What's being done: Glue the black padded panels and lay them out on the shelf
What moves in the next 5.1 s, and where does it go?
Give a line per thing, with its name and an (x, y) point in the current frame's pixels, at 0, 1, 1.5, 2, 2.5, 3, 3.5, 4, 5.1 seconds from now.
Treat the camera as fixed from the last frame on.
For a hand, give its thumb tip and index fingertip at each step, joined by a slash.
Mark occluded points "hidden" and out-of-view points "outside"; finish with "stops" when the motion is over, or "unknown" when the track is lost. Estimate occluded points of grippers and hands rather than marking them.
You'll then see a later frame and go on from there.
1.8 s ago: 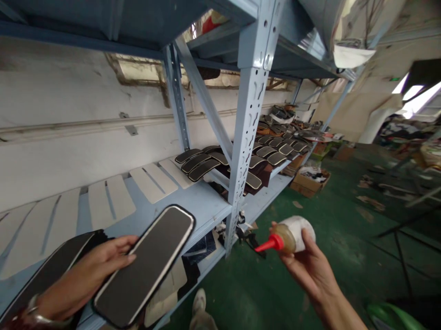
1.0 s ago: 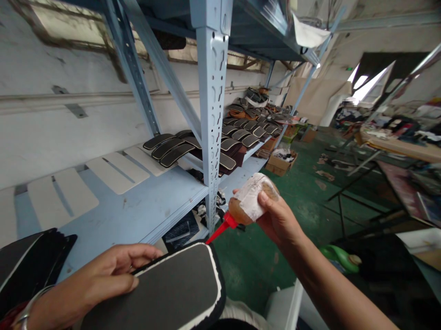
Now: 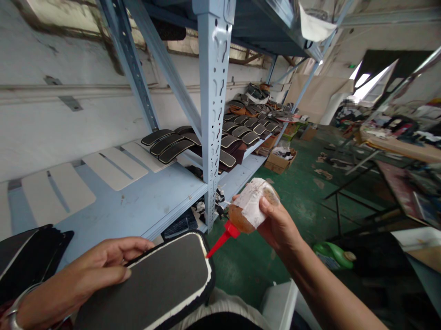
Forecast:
glue bottle with red nozzle: (249, 208) (253, 200) (248, 209) (241, 224) (237, 242) (256, 219) (258, 219) (242, 234) (212, 238)
black padded panel with white edging: (150, 286) (169, 264) (169, 264) (170, 266) (170, 253) (173, 229) (176, 226) (169, 227) hidden
left hand: (138, 269)/(154, 251) (157, 260)/(166, 236) (163, 253)/(167, 232) (167, 245)/(168, 228) (165, 237)/(165, 224) (157, 233)/(160, 215) (160, 235)/(158, 214) (155, 238)/(150, 218) unknown
right hand: (260, 199)/(248, 187) (261, 191)/(258, 188) (256, 202)/(253, 195) (250, 217)/(243, 204) (250, 240)/(243, 214) (269, 218)/(266, 198) (270, 218)/(269, 201) (253, 233)/(253, 212) (225, 225)/(214, 219)

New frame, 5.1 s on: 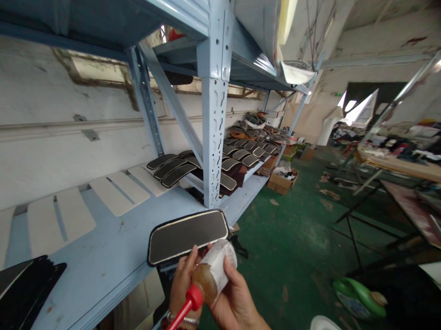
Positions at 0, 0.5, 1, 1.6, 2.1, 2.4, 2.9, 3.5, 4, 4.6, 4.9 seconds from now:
glue bottle with red nozzle: (212, 273) (230, 263) (231, 273) (269, 226) (268, 230) (265, 234) (253, 247) (240, 267) (240, 286) (241, 246) (238, 233)
black padded panel with white edging: hidden (190, 248) (189, 266) (179, 292) (175, 290) (173, 293) (167, 301) (164, 299) (168, 283) (184, 278) (194, 289)
right hand: (225, 258)/(215, 251) (239, 249)/(224, 245) (237, 255)/(223, 250) (279, 220)/(271, 208) (276, 225)/(273, 216) (272, 229)/(271, 222) (260, 241)/(259, 231) (249, 265)/(248, 242) (252, 296)/(249, 251) (247, 240)/(244, 234) (244, 231)/(249, 218)

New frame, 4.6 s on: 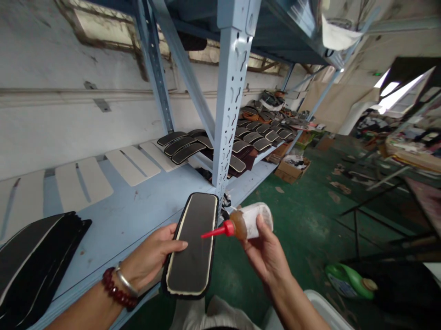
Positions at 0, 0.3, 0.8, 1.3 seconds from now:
glue bottle with red nozzle: (249, 223) (247, 210) (253, 210) (232, 235)
black padded panel with white edging: (194, 243) (202, 253) (198, 249) (190, 239)
left hand: (194, 244)/(198, 231) (200, 253)/(207, 235) (195, 248)/(202, 230) (188, 235)/(198, 224)
right hand: (256, 217)/(252, 212) (255, 208)/(259, 198) (260, 216)/(266, 197) (238, 220)/(228, 221)

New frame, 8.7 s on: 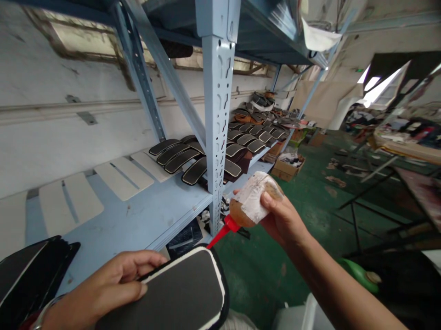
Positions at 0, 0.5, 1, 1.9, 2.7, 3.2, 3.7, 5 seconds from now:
glue bottle with red nozzle: (252, 202) (253, 206) (255, 220) (249, 214) (235, 241) (226, 263) (228, 268) (224, 249)
black padded panel with white edging: hidden (167, 297) (157, 302) (154, 288) (145, 302) (146, 298) (150, 271) (156, 236)
right hand: (261, 194)/(253, 181) (261, 199)/(252, 187) (265, 212)/(252, 195) (257, 206)/(254, 200) (243, 236)/(240, 219) (237, 258)/(232, 235) (240, 267)/(237, 235) (233, 235)/(227, 232)

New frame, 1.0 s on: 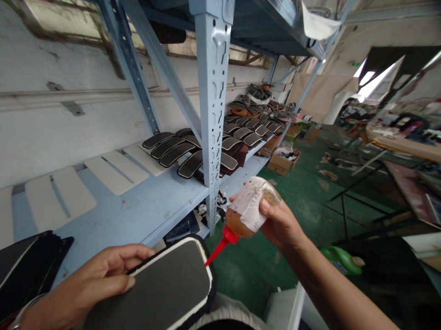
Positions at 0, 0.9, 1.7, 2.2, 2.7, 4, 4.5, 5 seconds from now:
glue bottle with red nozzle: (249, 209) (245, 204) (231, 230) (221, 251) (223, 255) (220, 238) (186, 249) (211, 237)
black padded panel with white edging: (153, 290) (151, 277) (141, 291) (142, 287) (146, 261) (152, 229) (174, 217) (172, 234)
left hand: (143, 280)/(156, 259) (136, 277)/(147, 253) (140, 265)/(145, 246) (142, 256)/(144, 239) (136, 246)/(134, 232) (141, 243)/(136, 228) (184, 226)/(189, 218) unknown
right hand: (259, 201)/(247, 186) (252, 196)/(249, 191) (238, 225)/(235, 209) (232, 246)/(227, 225) (235, 254)/(232, 225) (229, 225)/(223, 223) (200, 235)/(191, 228) (216, 222)/(203, 221)

